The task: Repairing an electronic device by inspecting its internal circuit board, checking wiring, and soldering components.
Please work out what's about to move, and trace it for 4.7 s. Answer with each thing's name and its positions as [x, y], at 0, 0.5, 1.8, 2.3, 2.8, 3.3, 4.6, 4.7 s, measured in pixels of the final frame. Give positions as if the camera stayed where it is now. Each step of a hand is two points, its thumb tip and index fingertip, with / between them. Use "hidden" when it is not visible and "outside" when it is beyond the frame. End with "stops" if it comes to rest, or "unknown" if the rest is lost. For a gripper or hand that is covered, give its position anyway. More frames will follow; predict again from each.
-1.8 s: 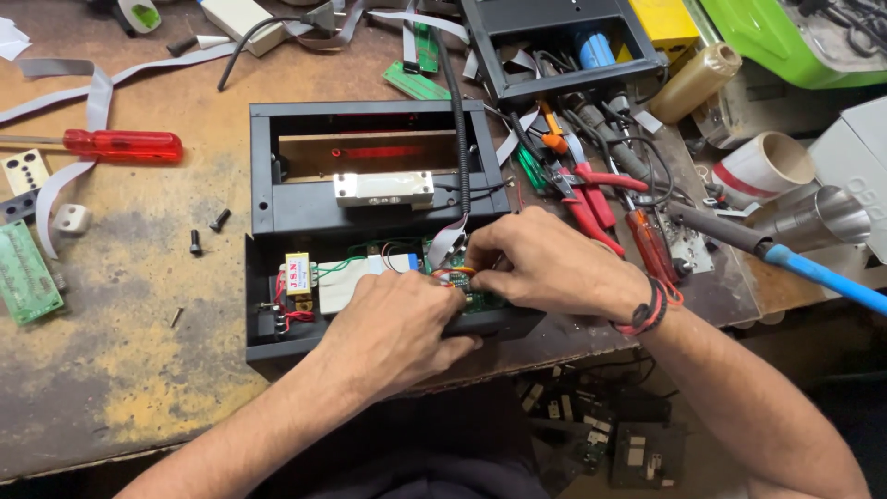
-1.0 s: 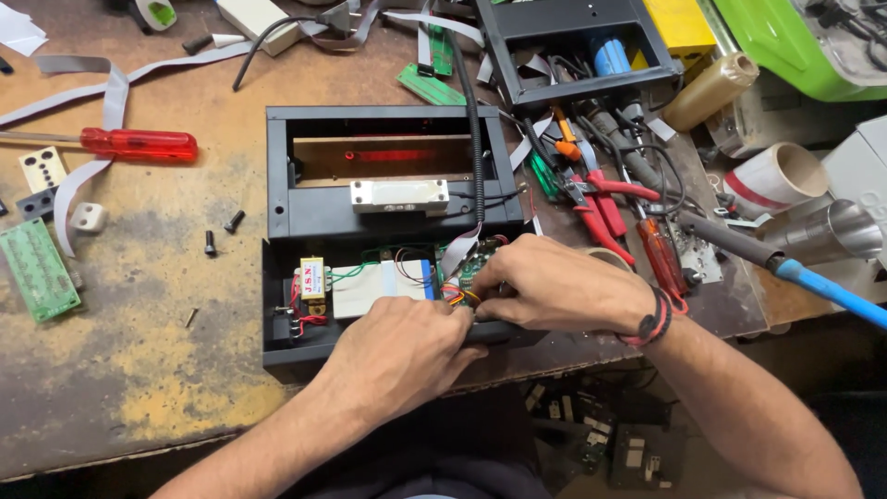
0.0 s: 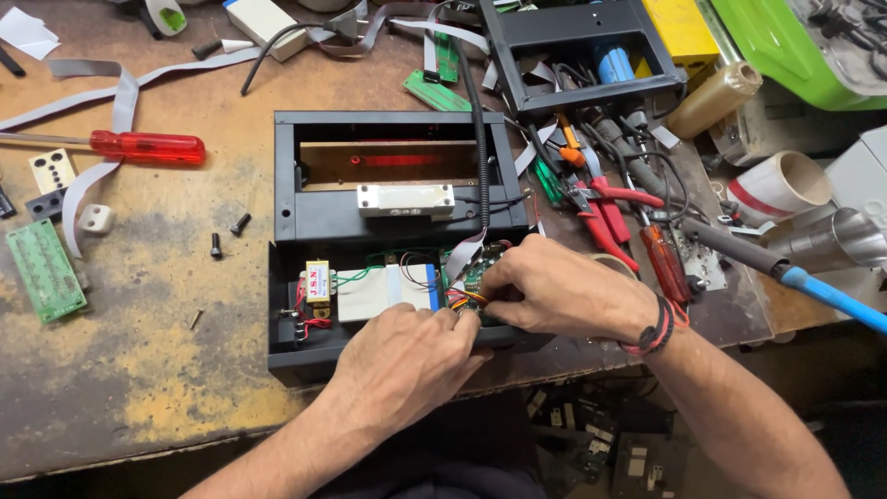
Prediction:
left hand: [478, 360]/[450, 337] [482, 359]/[450, 337] [482, 362]/[450, 338] [487, 361]/[458, 333] [459, 383]/[442, 341] [352, 405]/[327, 390] [351, 392]/[347, 380] [350, 392]/[345, 380]
right hand: [495, 310]/[482, 298] [496, 313]/[480, 300] [495, 311]/[479, 298] [506, 312]/[483, 304] [538, 306]/[554, 267] [532, 329]/[545, 302] [537, 326]/[527, 313] [537, 325]/[529, 310]

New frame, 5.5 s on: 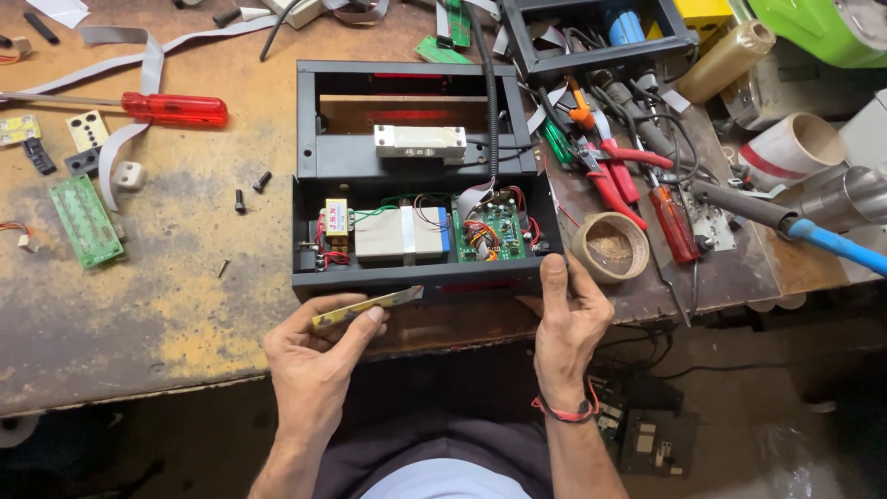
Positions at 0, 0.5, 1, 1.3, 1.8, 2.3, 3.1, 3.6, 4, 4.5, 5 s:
left hand: [373, 315]/[367, 299] [373, 315]/[368, 297] [372, 313]/[369, 303] [371, 317]/[368, 308] [372, 315]/[368, 309] [396, 315]/[369, 305] [399, 313]/[352, 312] [390, 314]/[348, 313] [361, 323]/[356, 309] [349, 326]/[358, 306] [343, 320]/[356, 310]
right hand: [555, 258]/[545, 241] [556, 260]/[542, 247] [555, 262]/[539, 254] [553, 263]/[531, 264] [549, 267]/[536, 256] [554, 266]/[538, 259] [553, 265]/[527, 267] [548, 266]/[540, 248] [553, 265]/[545, 247] [556, 266]/[537, 262] [552, 269]/[536, 257]

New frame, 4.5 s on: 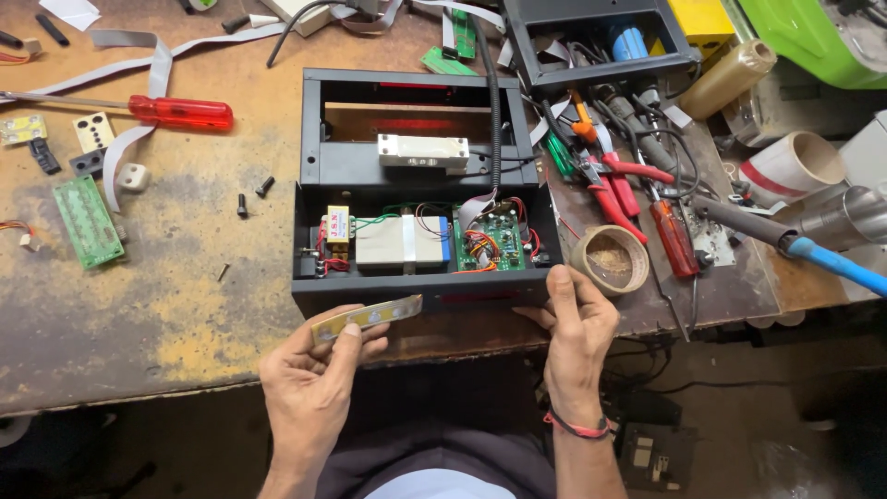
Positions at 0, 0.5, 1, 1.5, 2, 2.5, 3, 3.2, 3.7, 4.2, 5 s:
left hand: [354, 327]/[362, 307] [347, 321]/[361, 311] [324, 337]/[349, 304] [327, 335]/[352, 305] [325, 334]/[350, 307] [322, 329]/[347, 304] [325, 332]/[350, 309] [324, 331]/[353, 311] [328, 333]/[353, 310] [369, 324]/[365, 308] [370, 324]/[370, 311]

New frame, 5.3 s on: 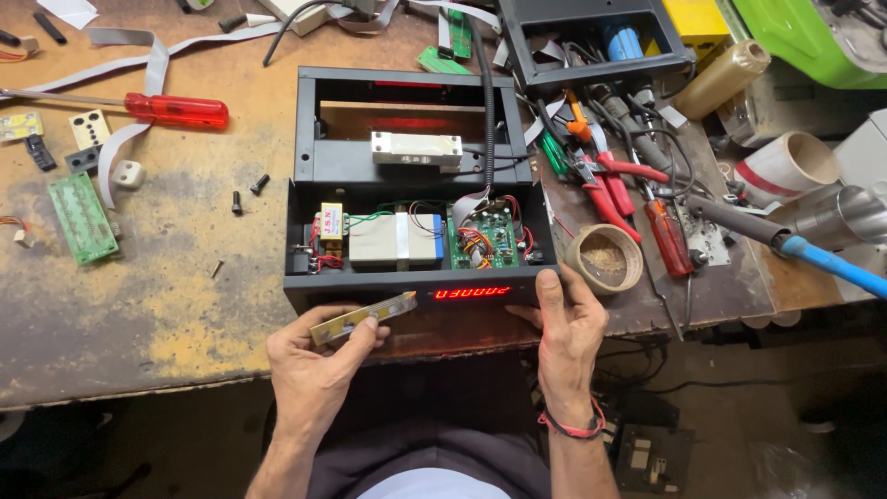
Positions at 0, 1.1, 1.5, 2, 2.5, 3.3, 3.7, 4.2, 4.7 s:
left hand: [369, 322]/[368, 310] [360, 322]/[366, 309] [367, 323]/[367, 309] [356, 324]/[364, 309] [349, 326]/[364, 310] [348, 327]/[365, 313] [329, 329]/[348, 307] stops

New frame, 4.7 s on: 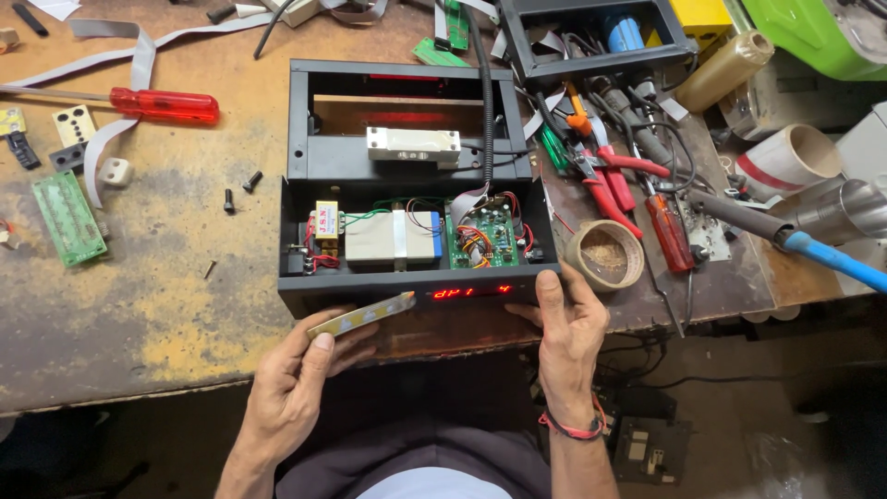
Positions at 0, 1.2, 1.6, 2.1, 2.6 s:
left hand: [324, 336]/[353, 313] [336, 331]/[353, 312] [326, 344]/[350, 310] [322, 338]/[326, 320] [334, 332]/[310, 335]
right hand: [547, 276]/[538, 255] [548, 275]/[537, 255] [548, 275]/[536, 256] [551, 274]/[552, 254] [441, 155]/[422, 96]

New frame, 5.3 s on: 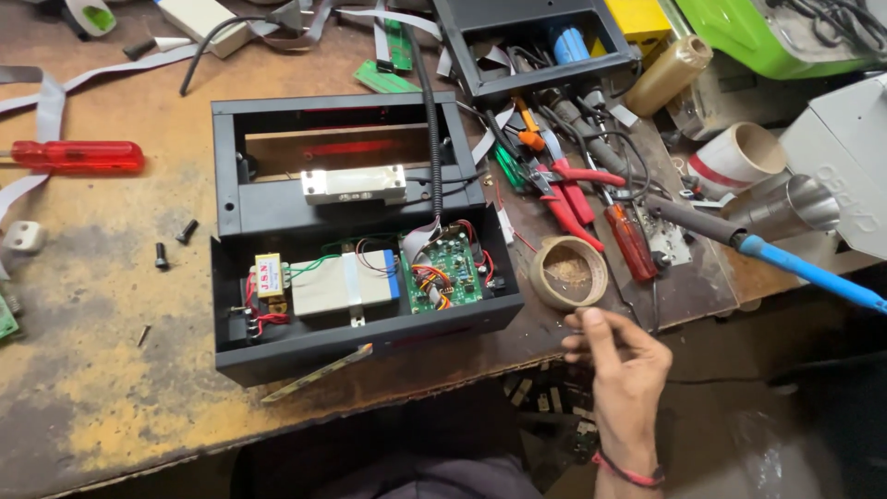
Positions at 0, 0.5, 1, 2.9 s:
right hand: [592, 314]/[580, 309] [560, 358]/[551, 374] [422, 436]/[422, 434] outside

